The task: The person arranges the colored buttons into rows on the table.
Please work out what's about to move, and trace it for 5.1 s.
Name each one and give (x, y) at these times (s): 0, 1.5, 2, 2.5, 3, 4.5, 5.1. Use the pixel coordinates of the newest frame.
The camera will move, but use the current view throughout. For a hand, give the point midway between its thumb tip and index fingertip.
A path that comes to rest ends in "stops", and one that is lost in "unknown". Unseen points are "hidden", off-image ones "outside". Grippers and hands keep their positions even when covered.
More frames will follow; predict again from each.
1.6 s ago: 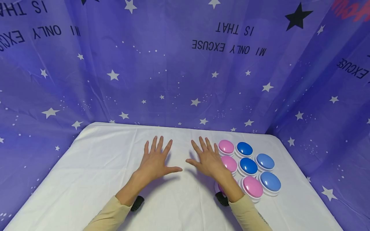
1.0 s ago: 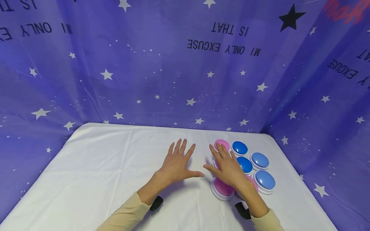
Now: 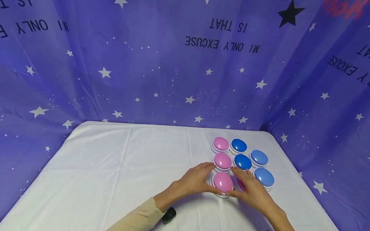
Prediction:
pink push button: (223, 184) (223, 184) (223, 184) (223, 185) (222, 182) (202, 162) (189, 154)
left hand: (219, 180) (221, 186) (221, 187) (222, 186) (220, 183) (199, 163) (187, 155)
right hand: (227, 182) (224, 186) (224, 186) (224, 186) (224, 183) (205, 162) (192, 154)

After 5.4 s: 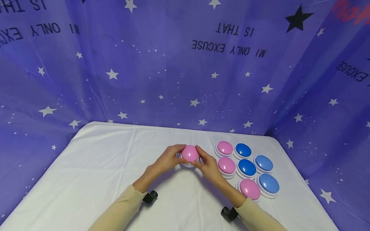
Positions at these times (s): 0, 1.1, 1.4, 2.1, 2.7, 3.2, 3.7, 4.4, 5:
pink push button: (227, 167) (227, 167) (227, 167) (227, 167) (227, 167) (227, 167) (226, 166) (227, 166) (224, 158)
left hand: (188, 156) (184, 153) (184, 152) (187, 147) (206, 153) (219, 163) (223, 170) (224, 168) (220, 159)
right hand: (193, 154) (189, 151) (189, 151) (196, 148) (228, 151) (232, 161) (229, 166) (230, 166) (228, 159)

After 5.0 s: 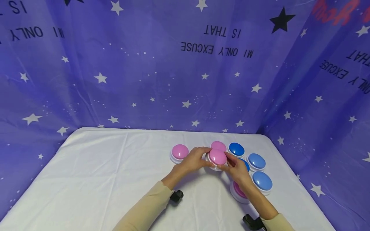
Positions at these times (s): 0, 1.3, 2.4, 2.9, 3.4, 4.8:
pink push button: (217, 158) (186, 147) (154, 149) (156, 153) stops
left hand: (213, 159) (182, 149) (151, 152) (151, 155) stops
right hand: (221, 159) (190, 148) (157, 149) (159, 152) stops

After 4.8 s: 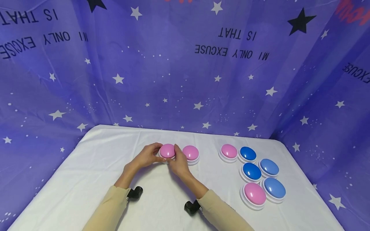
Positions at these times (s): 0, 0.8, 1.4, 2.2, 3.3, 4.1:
pink push button: (254, 194) (254, 194) (254, 194) (255, 194) (247, 180) (196, 156)
left hand: (163, 154) (196, 158) (243, 190) (250, 198) (243, 182) (193, 159)
right hand: (170, 152) (209, 154) (262, 186) (261, 200) (252, 182) (201, 157)

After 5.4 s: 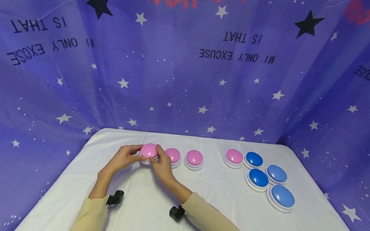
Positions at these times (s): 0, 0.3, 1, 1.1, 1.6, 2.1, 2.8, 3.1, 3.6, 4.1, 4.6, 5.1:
left hand: (144, 153) (144, 153) (144, 157) (144, 157) (144, 158) (144, 156) (182, 146) (206, 152) (224, 156) (230, 159) (231, 160) (232, 156)
right hand: (152, 152) (153, 152) (152, 155) (152, 156) (150, 156) (154, 156) (209, 153) (229, 155) (240, 158) (239, 157) (239, 157) (239, 154)

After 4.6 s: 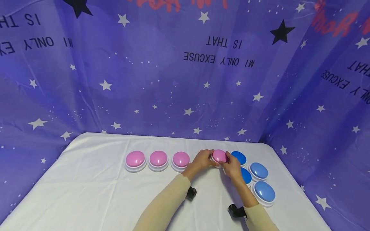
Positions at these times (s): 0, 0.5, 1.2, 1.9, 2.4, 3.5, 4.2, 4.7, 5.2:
pink push button: (219, 157) (220, 153) (213, 145) (189, 142) (160, 145) (112, 156) (110, 160) stops
left hand: (217, 160) (217, 156) (211, 146) (185, 144) (156, 148) (106, 158) (103, 164) stops
right hand: (224, 157) (224, 153) (217, 147) (194, 144) (165, 146) (115, 156) (113, 161) stops

